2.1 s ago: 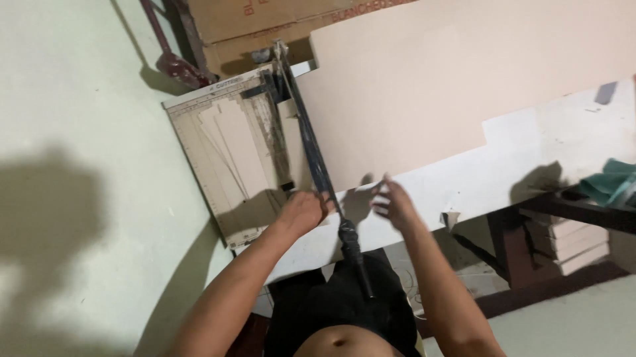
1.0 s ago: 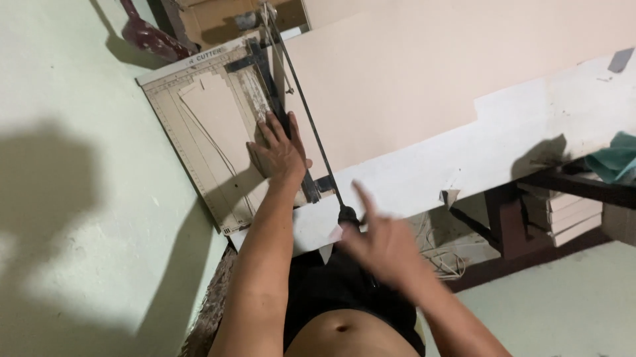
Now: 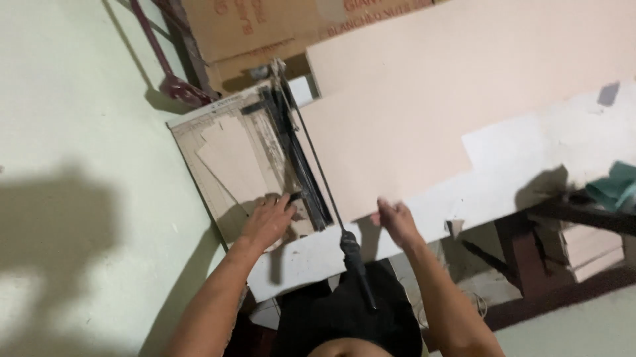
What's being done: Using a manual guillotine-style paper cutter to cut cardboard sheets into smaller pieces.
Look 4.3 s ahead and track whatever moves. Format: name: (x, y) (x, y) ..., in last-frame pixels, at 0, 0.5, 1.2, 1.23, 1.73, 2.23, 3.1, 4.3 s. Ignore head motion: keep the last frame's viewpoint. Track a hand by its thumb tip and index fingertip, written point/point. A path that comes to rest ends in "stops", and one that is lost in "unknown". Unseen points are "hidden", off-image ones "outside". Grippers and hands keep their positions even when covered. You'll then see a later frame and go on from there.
paper cutter blade arm with black handle: (333, 203) (333, 203) (325, 206) (324, 206) (328, 206) (328, 206) (321, 185) (328, 203)
beige cardboard sheet: (378, 141) (361, 125) (359, 132) (359, 132) (359, 132) (363, 155) (359, 134) (366, 159)
narrow cardboard strip: hidden hidden hidden hidden (300, 149) (240, 163) (233, 158) hidden
narrow cardboard strip: hidden hidden hidden hidden hidden hidden (296, 141) (293, 158)
left hand: (287, 219)/(290, 209) (315, 192)/(297, 150) (310, 200)/(287, 155) (309, 199)/(291, 156) (319, 199)/(313, 178) (285, 214)/(287, 203) (310, 198)/(294, 152) (312, 225)/(310, 229)
right hand: (377, 194)/(381, 200) (355, 187)/(359, 203) (330, 274)/(344, 232) (332, 274)/(344, 233) (350, 251)/(354, 227) (367, 203)/(368, 214) (339, 256)/(344, 223) (377, 216)/(376, 222)

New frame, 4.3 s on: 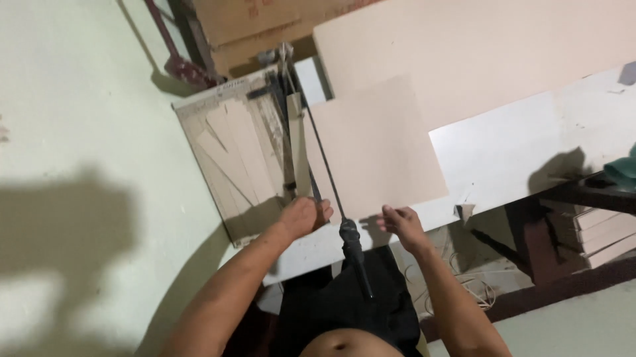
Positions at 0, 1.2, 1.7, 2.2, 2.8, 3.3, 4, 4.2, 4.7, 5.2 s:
beige cardboard sheet: (373, 149) (360, 127) (360, 127) (360, 127) (349, 126) (335, 115) (349, 120) stops
narrow cardboard strip: (299, 149) (243, 153) hidden hidden hidden hidden hidden hidden hidden hidden
narrow cardboard strip: hidden hidden (307, 138) (303, 136) (245, 151) hidden hidden hidden hidden hidden
left hand: (319, 216)/(317, 219) (318, 187)/(302, 141) (319, 185)/(301, 139) (326, 197)/(332, 187) (316, 180)/(304, 147) (316, 185)/(300, 140) (320, 188)/(303, 142) stops
right hand: (384, 206)/(384, 213) (342, 255)/(349, 219) (338, 264)/(352, 214) (390, 203)/(370, 196) (365, 180)/(363, 192) (356, 214)/(356, 189) (399, 167)/(409, 146) (408, 168)/(415, 143) (399, 166)/(408, 145) (335, 262)/(350, 216)

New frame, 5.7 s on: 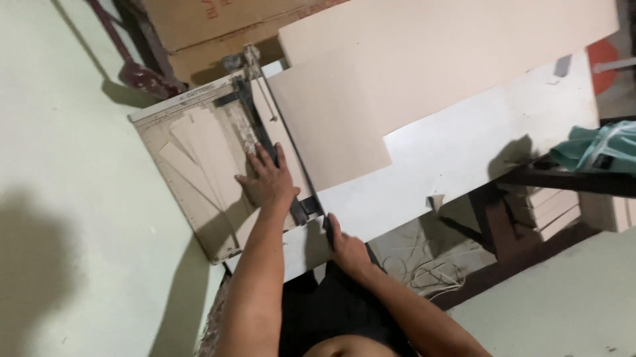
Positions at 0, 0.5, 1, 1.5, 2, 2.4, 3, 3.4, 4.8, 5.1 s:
paper cutter blade arm with black handle: (303, 172) (316, 196) (316, 196) (315, 194) (316, 188) (316, 188) (316, 188) (313, 191) (319, 194) (319, 194)
beige cardboard sheet: (329, 121) (332, 126) (320, 133) (318, 121) (318, 121) (325, 136) (314, 128) (309, 126) (306, 139) (306, 138)
narrow cardboard strip: (280, 136) (271, 152) (221, 156) hidden hidden hidden hidden hidden hidden hidden
narrow cardboard strip: hidden hidden hidden hidden (282, 131) (237, 162) (229, 157) (229, 157) hidden hidden
left hand: (301, 194)/(279, 147) (299, 222)/(297, 225) (300, 180)/(283, 147) (301, 191)/(278, 141) (299, 177)/(301, 160) (277, 216)/(280, 212) (302, 188)/(280, 144) (298, 188)/(276, 142) (303, 184)/(281, 144) (296, 185)/(278, 142)
right hand: (332, 251)/(335, 216) (377, 160)/(391, 139) (369, 169)/(372, 150) (324, 256)/(346, 198) (363, 238)/(364, 184) (376, 167)/(375, 152) (361, 173)/(357, 155) (319, 262)/(333, 211) (349, 182)/(344, 161) (339, 189)/(344, 171)

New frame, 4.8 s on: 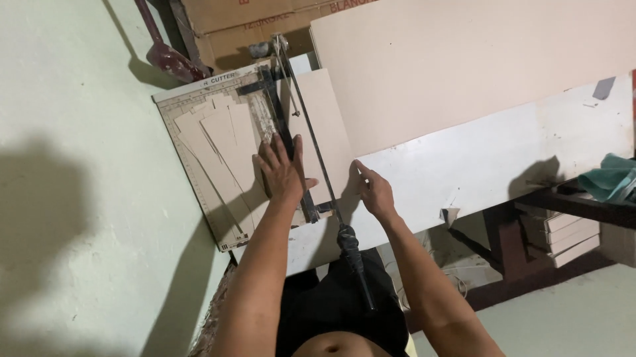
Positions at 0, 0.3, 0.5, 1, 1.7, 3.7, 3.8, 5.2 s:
beige cardboard sheet: (323, 136) (323, 135) (323, 135) (323, 135) (321, 148) (323, 133) (323, 137) (306, 146)
narrow cardboard strip: hidden hidden hidden (299, 135) (243, 156) hidden hidden hidden
narrow cardboard strip: hidden hidden hidden hidden hidden (300, 141) (283, 158) (236, 150)
left hand: (316, 182)/(298, 139) (309, 182)/(294, 136) (310, 183)/(291, 136) (323, 199)/(324, 177) (266, 169)/(217, 155) (326, 185)/(330, 183) (312, 220)/(310, 226) (291, 204)/(292, 192)
right hand: (363, 183)/(359, 162) (353, 192)/(360, 173) (326, 262)/(346, 214) (351, 229)/(360, 201) (350, 201)/(348, 170) (366, 192)/(369, 191) (344, 186)/(357, 179) (327, 179)/(325, 170)

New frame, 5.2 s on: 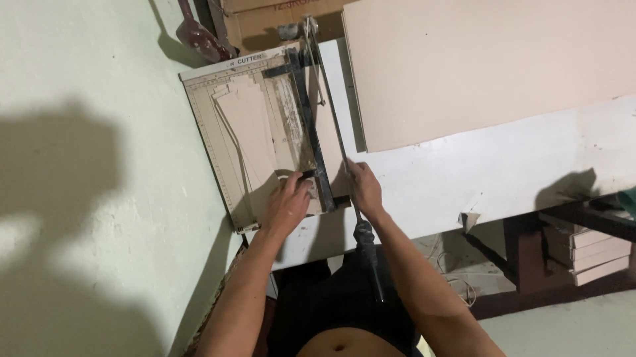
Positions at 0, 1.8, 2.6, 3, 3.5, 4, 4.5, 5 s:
beige cardboard sheet: (328, 137) (327, 134) (265, 156) (265, 156) (265, 156) hidden hidden hidden
long beige cardboard sheet: (497, 60) (497, 60) (497, 60) (533, 47) (548, 39) (518, 108) (481, 100) (486, 110)
left hand: (308, 194)/(310, 182) (334, 195)/(341, 183) (401, 113)/(374, 97) (387, 116)/(375, 115) (403, 94)/(396, 99) (291, 179)/(290, 171) (333, 175)/(323, 134) (329, 178)/(319, 128)
right hand: (346, 172)/(345, 163) (398, 238)/(400, 206) (465, 116)/(455, 136) (467, 109)/(456, 130) (463, 113)/(455, 130) (419, 186)/(424, 196) (384, 176)/(379, 182) (374, 200)/(380, 191)

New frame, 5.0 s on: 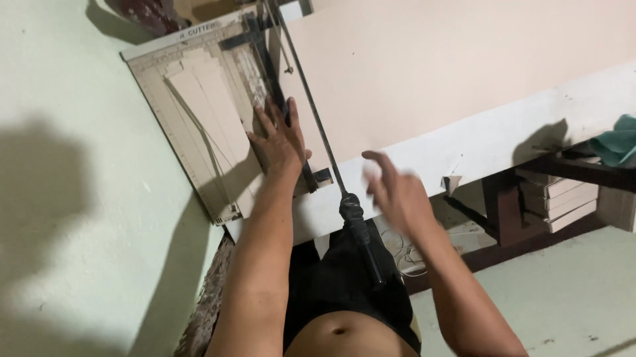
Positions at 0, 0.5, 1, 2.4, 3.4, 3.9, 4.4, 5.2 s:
paper cutter blade arm with black handle: (335, 167) (328, 161) (333, 159) (333, 159) (333, 159) (320, 127) (334, 155) (334, 155)
long beige cardboard sheet: (462, 64) (462, 64) (499, 42) (506, 31) (471, 46) (490, 26) (509, 38) (475, 31)
narrow cardboard strip: hidden (299, 98) (236, 118) (215, 106) hidden hidden hidden hidden
narrow cardboard strip: hidden hidden hidden (297, 87) (218, 104) (218, 104) hidden hidden
narrow cardboard strip: hidden hidden hidden hidden hidden (296, 84) (274, 113) (222, 108)
left hand: (308, 152)/(290, 98) (306, 142)/(289, 97) (286, 192)/(288, 188) (300, 139)/(297, 112) (308, 147)/(289, 92) (305, 143)/(289, 90) (308, 180)/(310, 183) (308, 142)/(288, 91)
right hand: (358, 169)/(363, 160) (341, 230)/(356, 186) (390, 131)/(393, 140) (377, 210)/(380, 173) (367, 139)/(365, 159) (343, 210)/(346, 178) (394, 128)/(401, 141) (356, 155)/(358, 163)

